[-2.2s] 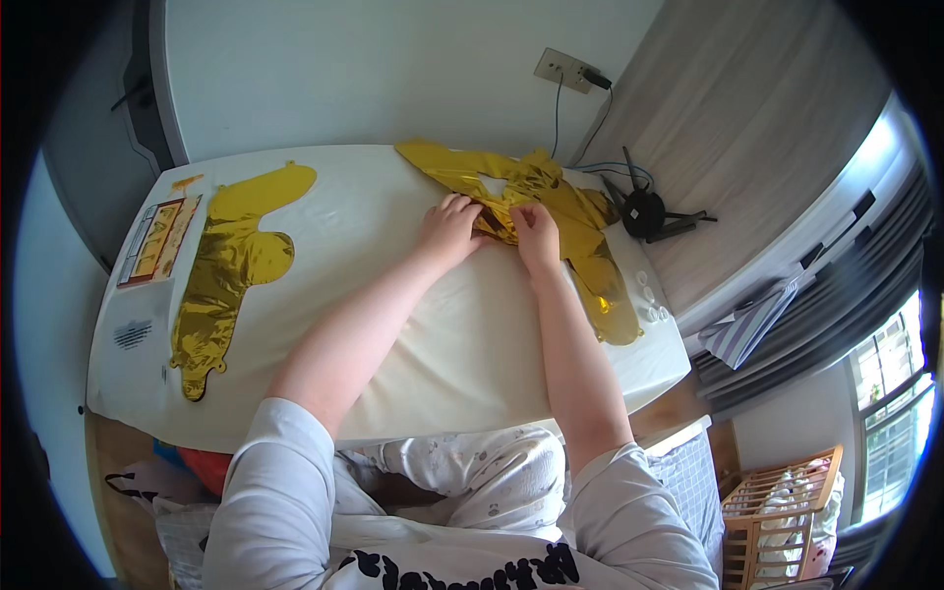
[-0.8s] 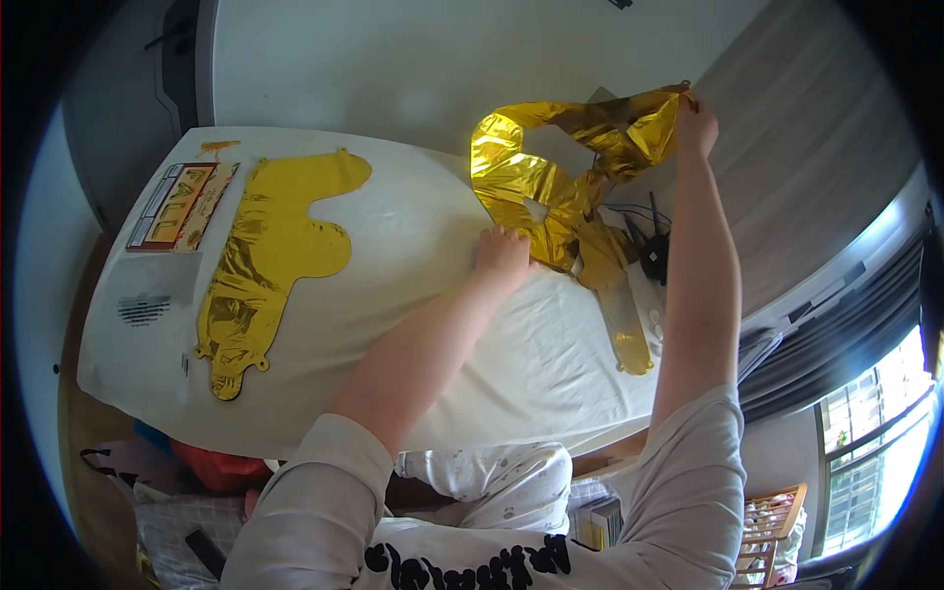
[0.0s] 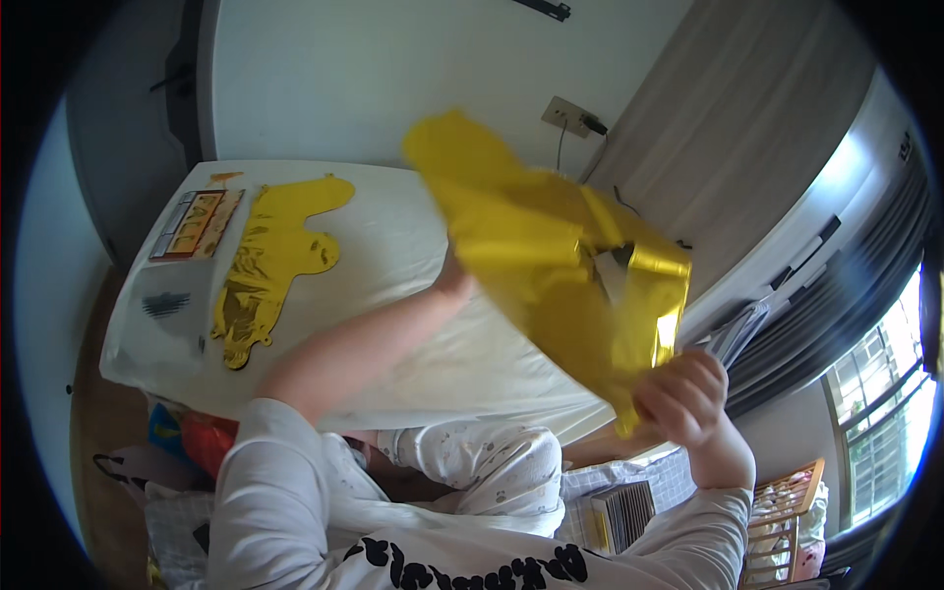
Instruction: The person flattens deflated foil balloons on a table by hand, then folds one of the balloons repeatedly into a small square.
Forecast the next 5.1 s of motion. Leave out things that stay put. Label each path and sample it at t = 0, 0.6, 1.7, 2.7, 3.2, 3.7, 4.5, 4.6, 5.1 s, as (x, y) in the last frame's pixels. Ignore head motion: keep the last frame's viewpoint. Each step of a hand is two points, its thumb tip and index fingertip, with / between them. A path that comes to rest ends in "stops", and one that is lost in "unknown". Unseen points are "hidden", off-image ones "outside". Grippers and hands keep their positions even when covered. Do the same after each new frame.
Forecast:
gold foil letter A balloon: (568, 265) (488, 411) (399, 342) (399, 342) (399, 342) (399, 342) (396, 316) (388, 312) (382, 311)
gold foil letter F balloon: (273, 254) (273, 254) (288, 242) stops
gold foil letter L balloon: (589, 261) (589, 261) (589, 261) (589, 261) (456, 148) (525, 254) (447, 285) (445, 278) (437, 275)
left hand: (480, 230)/(483, 205) (380, 444)/(413, 427) (297, 458)/(307, 447) (271, 352)/(252, 317) (271, 354)/(268, 338) (280, 360)/(273, 338) (340, 394)/(339, 371) (341, 389)/(337, 364) (348, 358)/(339, 327)
right hand: (633, 391)/(646, 390) (598, 271)/(604, 267) (254, 341)/(257, 318) (263, 291)/(270, 294) (540, 110)/(537, 119) (489, 350)/(483, 340) (429, 338)/(432, 307) (423, 327)/(425, 293) (431, 332)/(426, 293)

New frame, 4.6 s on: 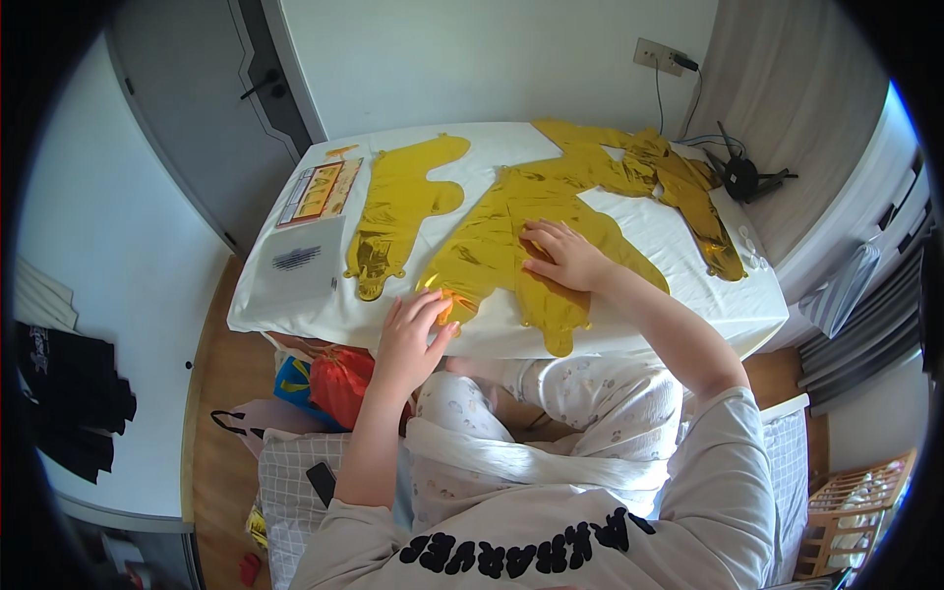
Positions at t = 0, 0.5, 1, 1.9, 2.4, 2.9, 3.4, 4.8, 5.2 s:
gold foil letter A balloon: (491, 245) (486, 245) (525, 245) (534, 244) (537, 239) (545, 233) (564, 234) stops
left hand: (452, 327)/(447, 304) (456, 292)/(446, 265) (524, 240)/(511, 202) (522, 238)/(511, 201) (517, 242)/(509, 205) (517, 238)/(507, 201) (514, 222)/(505, 188) (715, 295)/(696, 257) (716, 297)/(699, 260)
right hand: (529, 264)/(528, 234) (536, 267)/(528, 232) (592, 249)/(604, 219) (619, 213)/(616, 203) (614, 218)/(606, 213) (617, 215)/(608, 210) (655, 210)/(662, 197) (697, 248)/(701, 236) (737, 172)/(742, 162)

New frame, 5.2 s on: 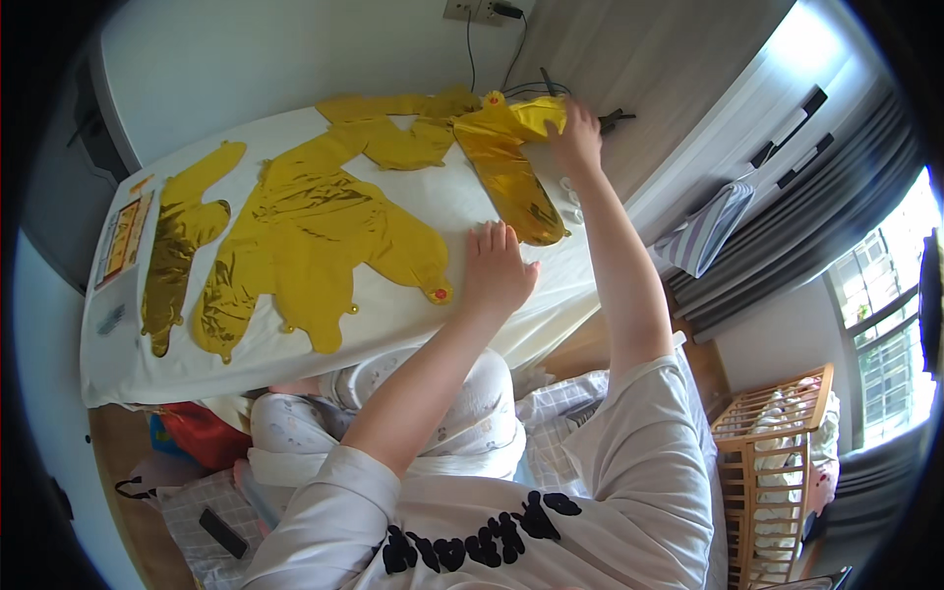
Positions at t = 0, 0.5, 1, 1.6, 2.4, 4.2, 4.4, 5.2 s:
gold foil letter L balloon: (501, 159) (500, 168) (501, 164) (499, 162) (501, 165) (669, 124) (764, 307) (509, 463)
left hand: (530, 263)/(503, 226) (530, 261)/(503, 225) (532, 265)/(508, 223) (531, 264)/(510, 224) (532, 265)/(515, 226) (539, 259)/(512, 224) (564, 251)/(545, 219) (493, 502)/(520, 451)
right hand: (550, 119)/(557, 108) (537, 250)/(529, 237) (542, 228)/(538, 216) (542, 234)/(534, 227) (542, 225)/(545, 220) (794, 192)/(810, 188) (796, 462)/(820, 455) (498, 452)/(475, 444)

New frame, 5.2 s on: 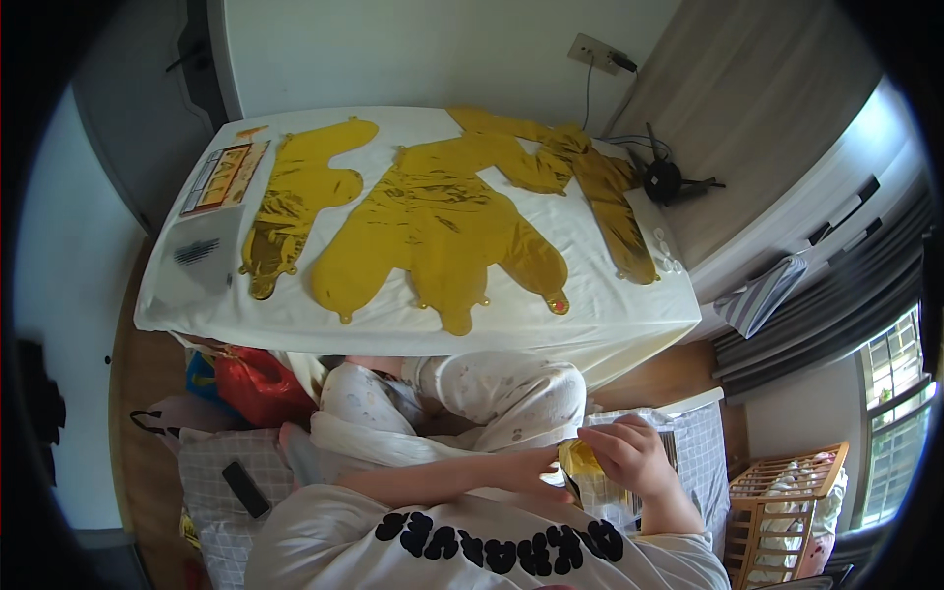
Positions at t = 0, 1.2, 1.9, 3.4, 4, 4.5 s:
gold foil letter L balloon: (583, 465) (527, 394) (520, 386) (462, 213) (442, 207) (443, 210)
left hand: (565, 496)/(591, 456) (508, 373)/(513, 361) (514, 358)/(518, 367) (429, 334)/(458, 298) (437, 315)/(444, 272) (443, 318)/(440, 286)
right hand: (591, 446)/(581, 433) (577, 423)/(592, 358) (558, 421)/(541, 387) (509, 139)/(501, 136) (485, 146)/(481, 149) (501, 176)/(513, 154)

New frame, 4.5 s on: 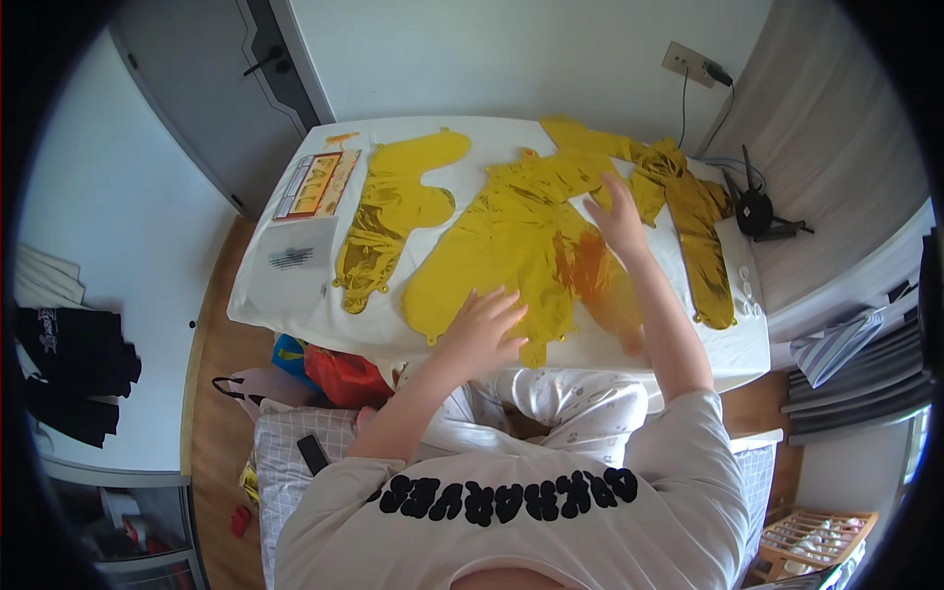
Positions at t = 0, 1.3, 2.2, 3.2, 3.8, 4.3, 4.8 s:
left hand: (522, 341)/(523, 309) (492, 328)/(496, 307) (494, 330)/(500, 312) (498, 328)/(497, 312) (523, 248)/(522, 209) (525, 257)/(525, 215) (527, 259)/(523, 217)
right hand: (591, 200)/(604, 176) (561, 332)/(560, 313) (557, 341)/(556, 319) unknown

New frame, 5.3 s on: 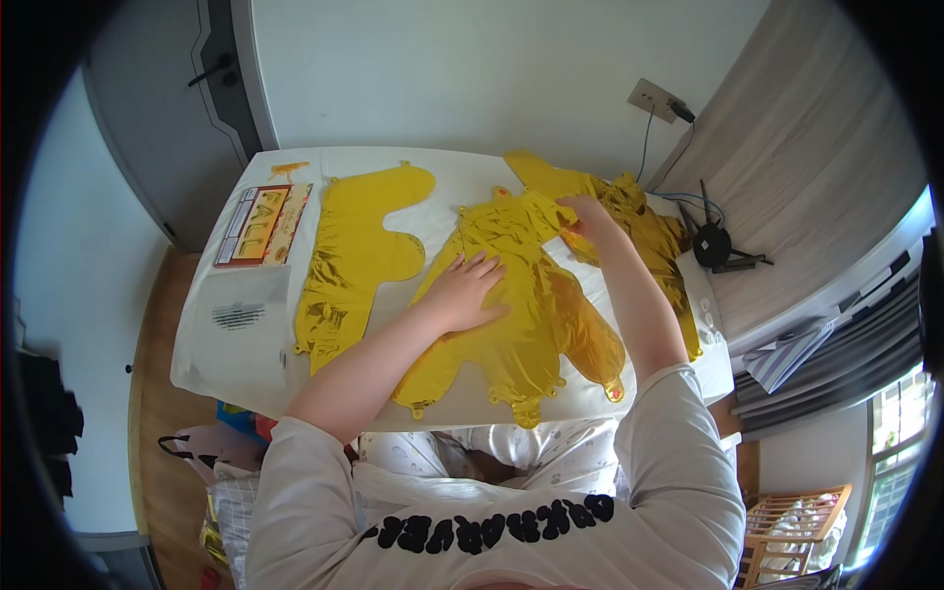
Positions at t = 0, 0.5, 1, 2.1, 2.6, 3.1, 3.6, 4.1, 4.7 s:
gold foil letter A balloon: (469, 336) (469, 336) (469, 336) (469, 336) (469, 336) (469, 336) (469, 336) (469, 336) (497, 332)
gold foil letter L balloon: (519, 280) (510, 285) (508, 288) (509, 294) (508, 296) (513, 296) (510, 299) (516, 302) (521, 300)
right hand: (554, 199)/(560, 197) (516, 203)/(525, 182) (522, 217)/(520, 200) (501, 213)/(505, 192) (497, 219)/(503, 196) (499, 214)/(510, 186) (491, 217)/(501, 185) (565, 267)/(576, 254) (594, 330)/(599, 325)

